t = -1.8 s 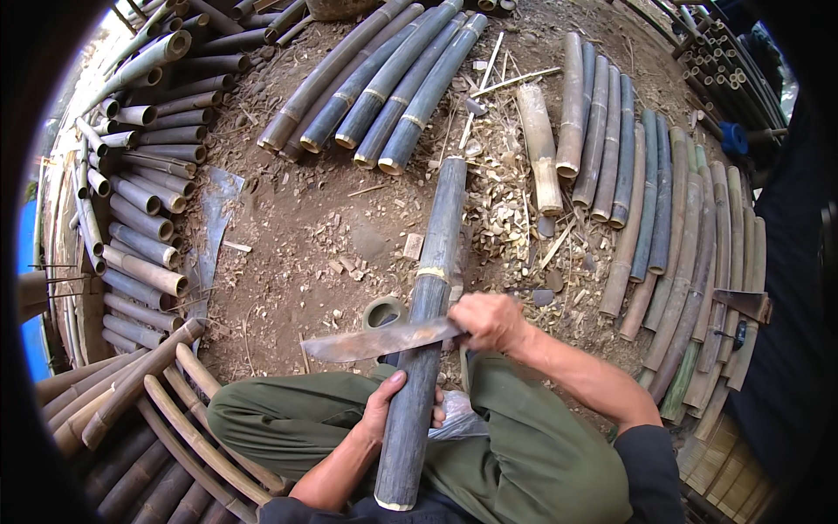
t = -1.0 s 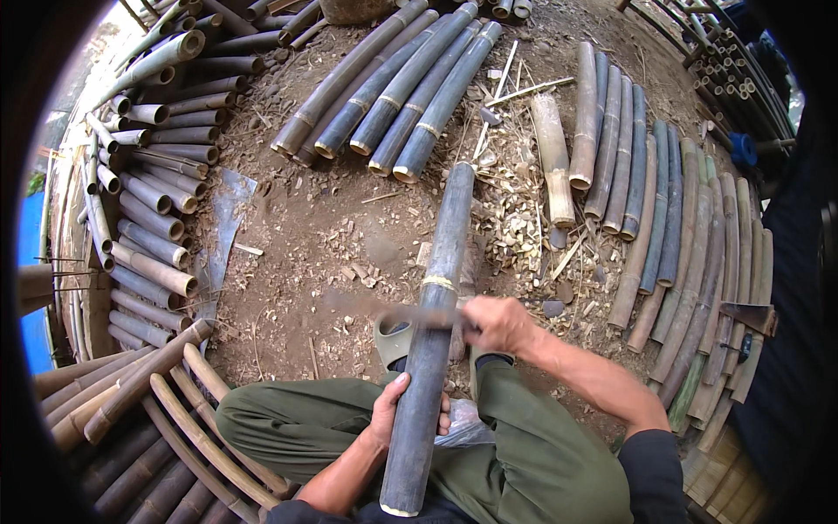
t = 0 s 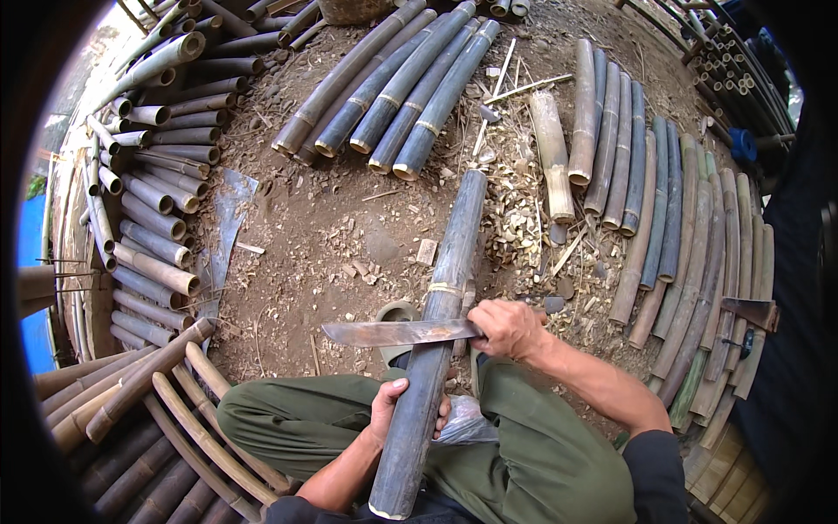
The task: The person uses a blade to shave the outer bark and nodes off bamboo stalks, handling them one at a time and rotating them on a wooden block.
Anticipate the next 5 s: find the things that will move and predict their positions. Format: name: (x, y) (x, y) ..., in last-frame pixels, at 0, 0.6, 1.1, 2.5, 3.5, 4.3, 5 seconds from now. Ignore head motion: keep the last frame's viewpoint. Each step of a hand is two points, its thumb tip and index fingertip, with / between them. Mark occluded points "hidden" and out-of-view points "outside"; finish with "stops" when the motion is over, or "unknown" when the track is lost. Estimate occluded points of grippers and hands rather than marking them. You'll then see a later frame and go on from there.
dark blue-gray bamboo stalk: (439, 324) (436, 320) (437, 321) (437, 310) (424, 233) (506, 340) (489, 341)
machete: (419, 331) (416, 350) (432, 307) (507, 227) (576, 342) (511, 326) (416, 325)
left hand: (400, 378)/(452, 374) (396, 371)/(449, 371) (401, 373)/(450, 376) (392, 380)/(439, 371) (373, 232)/(346, 157) outside/(309, 507) outside/(314, 506)
right hand: (476, 319)/(485, 314) (468, 322)/(477, 318) (467, 313)/(481, 311) (517, 265)/(523, 271) (562, 377)/(559, 381) (512, 334)/(525, 313) (475, 346)/(492, 331)

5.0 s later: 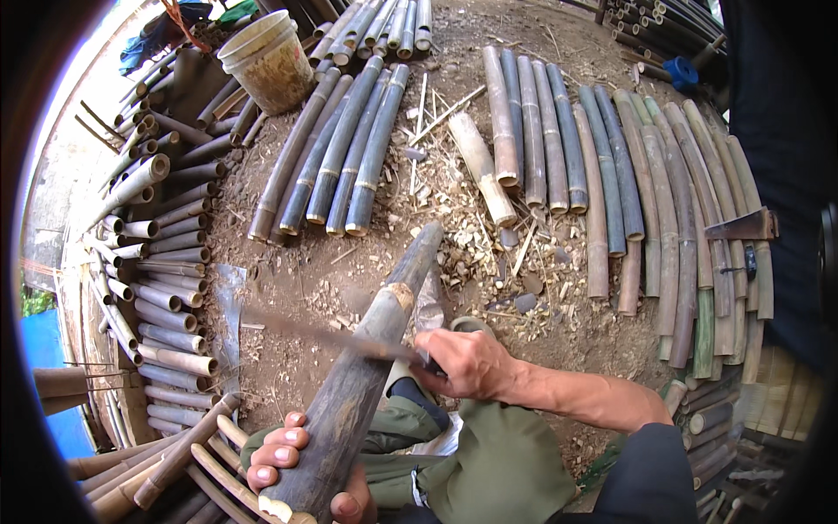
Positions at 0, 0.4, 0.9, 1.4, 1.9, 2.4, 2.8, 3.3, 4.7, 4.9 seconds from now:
dark blue-gray bamboo stalk: (376, 334) (382, 332) (376, 336) (386, 341) (332, 315) (323, 314) (322, 314) (329, 311) (230, 234) (273, 221)
machete: (367, 346) (407, 325) (449, 302) (387, 328) (456, 257) (411, 268) (412, 267) (375, 281) (533, 304) (533, 305)
left hand: (353, 510)/(265, 461) (348, 496)/(265, 454) (364, 506)/(279, 462) (377, 519)/(305, 486) (246, 447)/(201, 386) (226, 430)/(201, 393) (227, 432)/(203, 396) (231, 447)/(194, 408) (248, 217)/(255, 207) (311, 226)/(292, 221)
right hand: (423, 352)/(435, 337) (440, 320)/(457, 311) (448, 311)/(462, 301) (437, 333)/(452, 320) (466, 286)/(474, 283) (425, 284)/(429, 291) (422, 283)/(427, 292) (414, 306)/(408, 275) (547, 353)/(564, 325) (549, 353)/(565, 326)

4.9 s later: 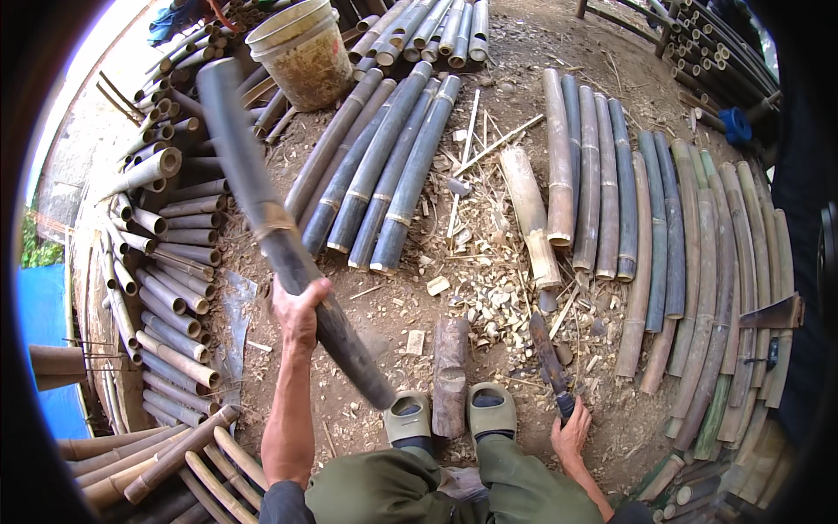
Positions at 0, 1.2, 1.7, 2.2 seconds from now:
dark blue-gray bamboo stalk: (285, 249) (581, 176) stops
light brown bamboo stalk: (639, 265) (639, 265) (644, 255) (357, 270)
left hand: (327, 283)/(305, 265) (426, 352)/(425, 345) (426, 364)/(425, 358) (388, 241)/(365, 222)
right hand: (559, 421)/(581, 397) (587, 251)/(602, 241) (618, 346)/(649, 339) (506, 406)/(524, 373)

